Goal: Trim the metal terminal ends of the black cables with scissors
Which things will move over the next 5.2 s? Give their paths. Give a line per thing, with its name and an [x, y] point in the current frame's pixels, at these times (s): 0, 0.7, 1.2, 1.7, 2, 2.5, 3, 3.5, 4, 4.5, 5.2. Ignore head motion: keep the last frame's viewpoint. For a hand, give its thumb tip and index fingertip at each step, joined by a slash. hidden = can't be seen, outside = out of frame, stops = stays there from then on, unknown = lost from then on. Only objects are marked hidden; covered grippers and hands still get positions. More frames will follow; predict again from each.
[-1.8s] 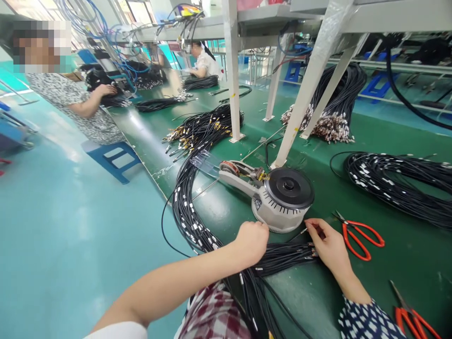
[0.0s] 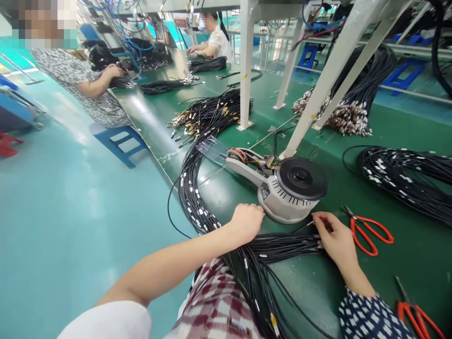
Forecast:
left hand: [261, 218]/[260, 219] [268, 225]/[266, 227] [264, 220]/[262, 223] [263, 218]/[260, 221] [268, 221]/[263, 224] [263, 216]/[259, 220] [262, 216]/[258, 220] [263, 216]/[258, 220] [264, 219]/[262, 223] [269, 223]/[266, 226] [263, 215]/[258, 219]

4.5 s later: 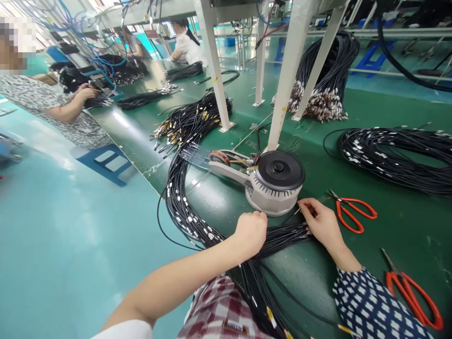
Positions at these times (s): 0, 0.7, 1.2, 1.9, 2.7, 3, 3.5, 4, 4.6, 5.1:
left hand: [258, 219]/[256, 222] [251, 212]/[248, 217] [251, 212]/[249, 218] [253, 214]/[250, 219] [256, 216]/[253, 221] [256, 219]/[256, 223] [254, 215]/[252, 219] [254, 214]/[251, 219] [250, 211]/[248, 216] [252, 214]/[251, 218]

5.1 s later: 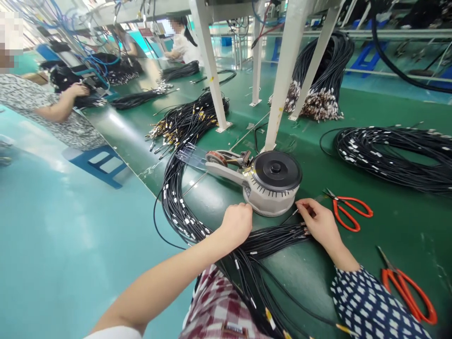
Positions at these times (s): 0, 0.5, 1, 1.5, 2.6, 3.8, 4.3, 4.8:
small orange-handled scissors: [347, 208] [347, 208] [347, 208] [347, 208] [347, 208] [345, 213] [362, 229] [296, 225]
left hand: [251, 213]/[250, 218] [252, 216]/[252, 220] [255, 221]/[256, 222] [257, 218]/[256, 222] [245, 179]/[243, 186] [252, 171]/[244, 178] stops
right hand: [298, 205]/[296, 206] [299, 205]/[296, 206] [299, 205]/[297, 206] [298, 206]/[296, 206] [299, 206]/[297, 206] [352, 220]/[352, 211] [363, 235]/[341, 230] [311, 213]/[285, 238]

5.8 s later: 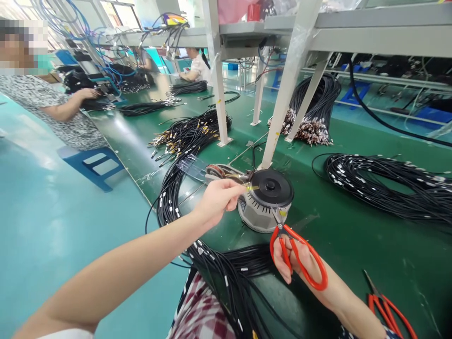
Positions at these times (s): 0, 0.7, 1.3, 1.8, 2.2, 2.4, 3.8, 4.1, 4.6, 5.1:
small orange-handled scissors: [295, 250] [266, 231] [260, 220] [259, 219] [259, 219] [259, 220] [349, 253] stops
large orange-handled scissors: [384, 307] [384, 307] [384, 307] [384, 307] [384, 307] [384, 307] [384, 307] [384, 307] [384, 307] [386, 317]
small strip of yellow tape: [251, 188] [248, 193] [246, 193] [246, 192] [246, 192] [245, 192] [279, 291] [340, 271] [334, 280] [396, 318]
left hand: [247, 188]/[240, 193] [244, 193]/[239, 201] [242, 192]/[235, 199] [242, 192]/[233, 200] [241, 191]/[234, 199] [242, 191]/[234, 199] [278, 287]/[279, 293] [274, 282]/[277, 282] [309, 292]/[316, 285] outside
right hand: [296, 241]/[283, 264] [262, 224]/[256, 241] [252, 212]/[251, 228] [249, 212]/[252, 227] [250, 212]/[252, 227] [249, 212]/[254, 229] [285, 292]/[284, 295] [339, 277]/[336, 274] [334, 290]/[334, 281] [392, 326]/[404, 321]

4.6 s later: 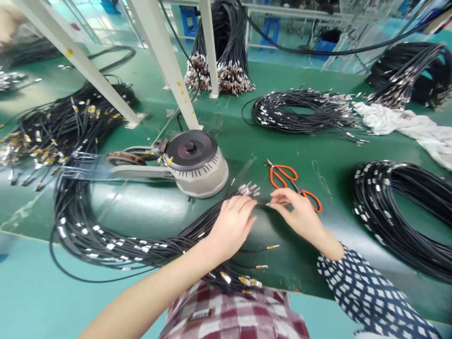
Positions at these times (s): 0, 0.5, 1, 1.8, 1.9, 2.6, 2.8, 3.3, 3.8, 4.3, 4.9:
large orange-handled scissors: [311, 200] [306, 201] [314, 211] [305, 210] [302, 208] [296, 207] [296, 208] [295, 209] stops
small strip of yellow tape: [270, 199] [311, 198] [324, 202] [308, 201] [305, 200] [298, 200] [297, 200] [296, 201] stops
left hand: [254, 217]/[259, 209] [277, 242]/[282, 248] [241, 201]/[244, 202] [238, 202]/[239, 203] [234, 202]/[233, 202] [228, 199]/[235, 193] [229, 200]/[237, 192] [231, 197]/[234, 194] [224, 195]/[227, 195] [227, 212]/[226, 202] [224, 209]/[228, 211]
right hand: [272, 205]/[271, 199] [310, 204]/[315, 198] [319, 214]/[324, 204] [294, 213]/[309, 204] [291, 214]/[305, 203] [286, 215]/[299, 203] [285, 215]/[297, 203] [284, 216]/[296, 204] stops

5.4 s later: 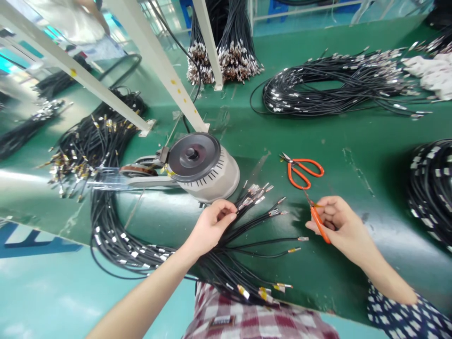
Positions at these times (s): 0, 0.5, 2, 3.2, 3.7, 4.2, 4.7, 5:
left hand: [234, 214]/[235, 214] [256, 222]/[256, 222] [254, 212]/[256, 213] [239, 223]/[255, 212] [239, 228]/[258, 221] [239, 236]/[260, 227] [238, 232]/[255, 224] [235, 223]/[245, 212]

